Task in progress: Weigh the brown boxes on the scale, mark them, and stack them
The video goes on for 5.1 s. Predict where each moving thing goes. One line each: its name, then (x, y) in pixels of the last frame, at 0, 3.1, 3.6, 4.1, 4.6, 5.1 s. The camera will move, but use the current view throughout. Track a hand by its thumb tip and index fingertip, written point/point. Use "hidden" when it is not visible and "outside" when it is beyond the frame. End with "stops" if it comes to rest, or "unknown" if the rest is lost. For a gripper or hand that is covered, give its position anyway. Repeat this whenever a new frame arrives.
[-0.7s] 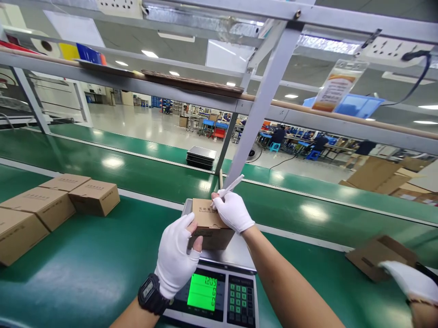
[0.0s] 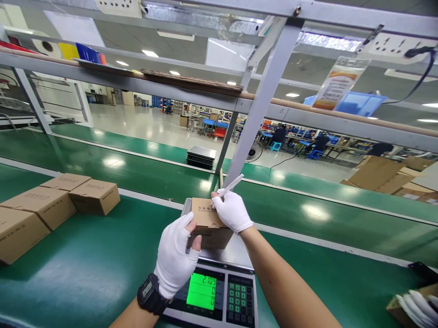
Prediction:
brown cardboard box: (211, 224) (78, 214) stops
brown cardboard box: hidden hidden (340, 286) (311, 276) (235, 227) (208, 226)
white marker pen: (228, 190) hidden (289, 271) (318, 266) (257, 221) (273, 243)
left hand: (196, 237)/(194, 221) (166, 235)/(166, 231) (165, 240)/(164, 234) stops

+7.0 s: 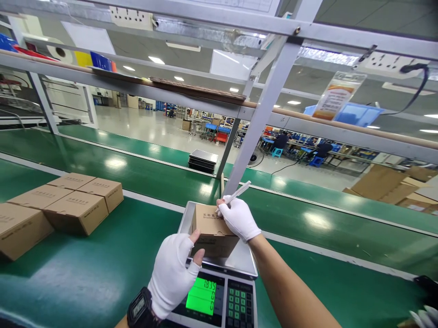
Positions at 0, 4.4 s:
white marker pen: (234, 195) (318, 270)
right hand: (218, 200)/(219, 211) (311, 270)/(324, 258)

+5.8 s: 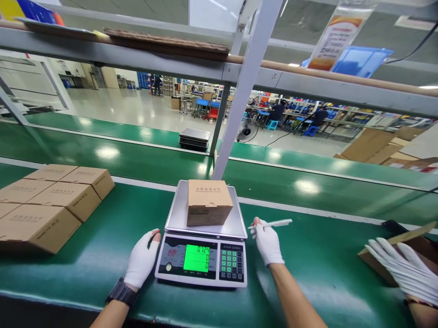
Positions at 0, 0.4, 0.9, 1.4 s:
white marker pen: (272, 224) (242, 177) (228, 168) (229, 168)
left hand: (157, 233)/(158, 230) (197, 221)/(195, 203) stops
right hand: (256, 218)/(252, 228) (220, 177)/(221, 186) (212, 173)/(213, 184) (213, 174)/(214, 184)

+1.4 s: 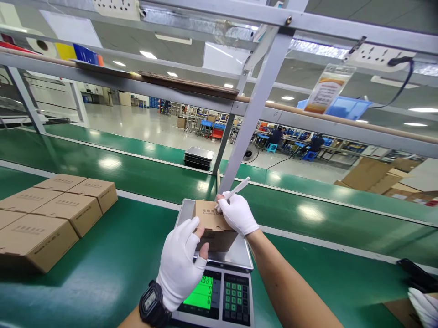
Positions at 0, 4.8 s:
brown cardboard box: (215, 227) (121, 202)
white marker pen: (234, 191) (275, 234)
left hand: (202, 243)/(202, 227) (162, 244)/(160, 237)
right hand: (219, 196)/(219, 206) (261, 239)/(272, 216)

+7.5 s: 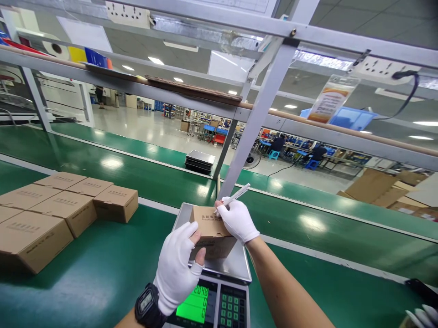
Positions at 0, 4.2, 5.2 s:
brown cardboard box: (212, 233) hidden (98, 220)
brown cardboard box: hidden outside (298, 267)
white marker pen: (233, 198) hidden (321, 271)
right hand: (218, 202)/(219, 212) (250, 293)/(245, 282) (309, 265)/(323, 262)

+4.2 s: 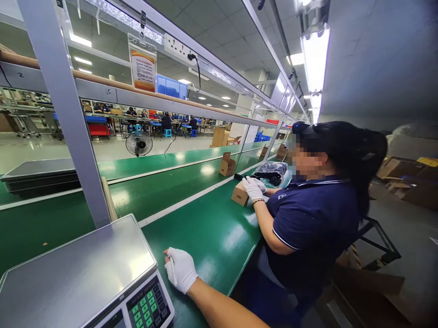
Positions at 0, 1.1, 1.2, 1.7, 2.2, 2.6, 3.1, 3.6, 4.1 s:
brown cardboard box: (242, 194) (190, 208) (175, 208) (84, 261) (84, 261) (84, 261) (70, 268) (72, 268) (73, 266)
white marker pen: hidden (200, 201) (191, 197) (160, 215) (188, 244) (173, 208) (95, 202) (83, 205) (87, 203)
right hand: (168, 259)/(163, 254) (193, 203)/(201, 194) (182, 200)/(189, 190) (153, 224)/(157, 216) (170, 243)/(170, 243) (155, 215)/(159, 226) (57, 224)/(71, 232) (57, 224)/(67, 237) (63, 222)/(70, 235)

